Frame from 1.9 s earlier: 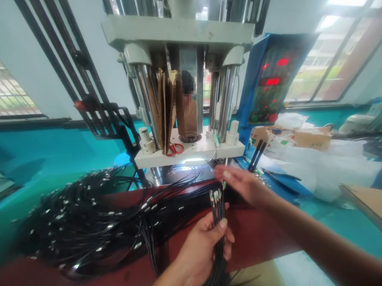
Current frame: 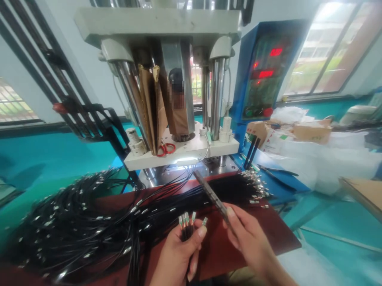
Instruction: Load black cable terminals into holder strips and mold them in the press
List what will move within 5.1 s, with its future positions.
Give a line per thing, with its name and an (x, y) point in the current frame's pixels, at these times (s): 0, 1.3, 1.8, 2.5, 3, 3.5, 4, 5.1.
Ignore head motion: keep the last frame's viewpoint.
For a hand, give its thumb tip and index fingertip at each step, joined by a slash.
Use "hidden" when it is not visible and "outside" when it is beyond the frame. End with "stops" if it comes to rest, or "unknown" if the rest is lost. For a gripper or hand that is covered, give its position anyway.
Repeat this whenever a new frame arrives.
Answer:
bunch of black cables with metal terminals: (187, 230) (195, 226) (192, 228) (196, 229) (197, 229) (191, 224) (197, 227) (198, 232)
metal terminal holder strip: (216, 202) (207, 201) (211, 202) (206, 201) (204, 205) (211, 206) (211, 207) (206, 204)
left hand: (206, 226)/(203, 225) (206, 223)/(205, 230) (210, 225)/(205, 228) (210, 225)/(206, 237) (213, 224)/(211, 236) (203, 219)/(202, 222) (207, 225)/(205, 222) (211, 225)/(210, 231)
right hand: (229, 211)/(220, 205) (219, 210)/(211, 203) (222, 211)/(215, 205) (220, 213)/(212, 206) (217, 220)/(209, 209) (224, 214)/(216, 209) (224, 215)/(215, 208) (222, 216)/(213, 210)

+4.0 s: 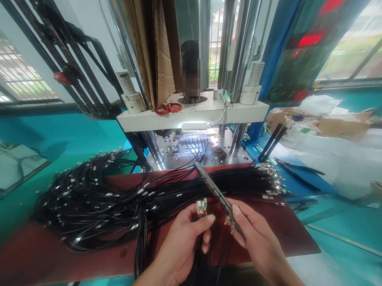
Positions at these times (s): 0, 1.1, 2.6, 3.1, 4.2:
bunch of black cables with metal terminals: (202, 216) (203, 220) (197, 221) (201, 222) (196, 234)
left hand: (213, 216)/(211, 211) (218, 215)/(216, 221) (212, 211)/(209, 212) (217, 210)/(216, 219) (206, 208)/(202, 207)

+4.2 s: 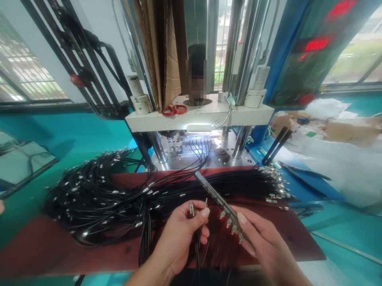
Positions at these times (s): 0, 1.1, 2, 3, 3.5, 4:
bunch of black cables with metal terminals: (199, 234) (205, 239) (209, 242) (211, 242) (212, 245) (213, 245)
left hand: (210, 208)/(206, 208) (213, 204)/(210, 215) (210, 203)/(205, 208) (201, 201)/(202, 204) (209, 202)/(206, 212) (210, 205)/(208, 215)
right hand: (239, 213)/(228, 208) (238, 220)/(225, 208) (242, 216)/(230, 207) (244, 216)/(232, 208) (243, 219)/(229, 211) (241, 222)/(226, 213)

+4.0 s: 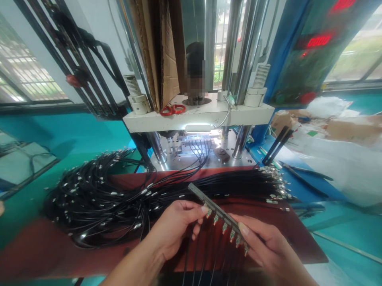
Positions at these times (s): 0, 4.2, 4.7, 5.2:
bunch of black cables with metal terminals: (211, 250) (209, 235) stops
metal terminal holder strip: (218, 211) (209, 224) stops
bunch of black cables with molded ends: (196, 164) (145, 174) (146, 202) hidden
white plastic molding runner: hidden (191, 173) (213, 159) hidden
left hand: (209, 209)/(206, 219) (145, 157)/(144, 160) (165, 173)/(169, 175) (174, 229)/(182, 226)
right hand: (240, 226)/(225, 216) (203, 168)/(205, 169) (215, 158)/(212, 162) (375, 279)/(370, 274)

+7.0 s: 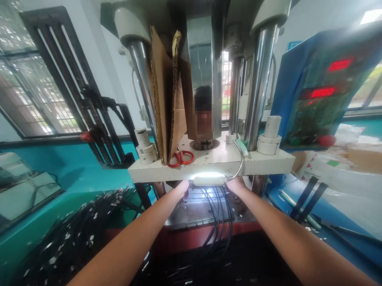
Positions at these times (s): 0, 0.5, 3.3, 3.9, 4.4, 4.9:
right hand: (223, 174)/(224, 171) (223, 183)/(222, 184) (230, 195)/(225, 191) (229, 197)/(224, 192) (216, 186)/(214, 184) (211, 188)/(212, 183)

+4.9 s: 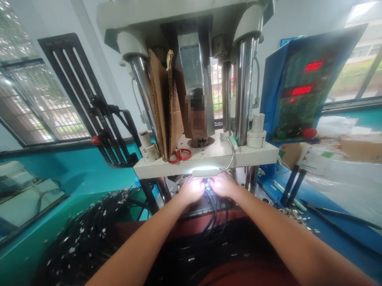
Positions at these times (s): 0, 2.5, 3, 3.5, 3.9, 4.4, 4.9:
bunch of black cables with metal terminals: (216, 208) (218, 208) (218, 208) (218, 208) (214, 204) (196, 214) (188, 204)

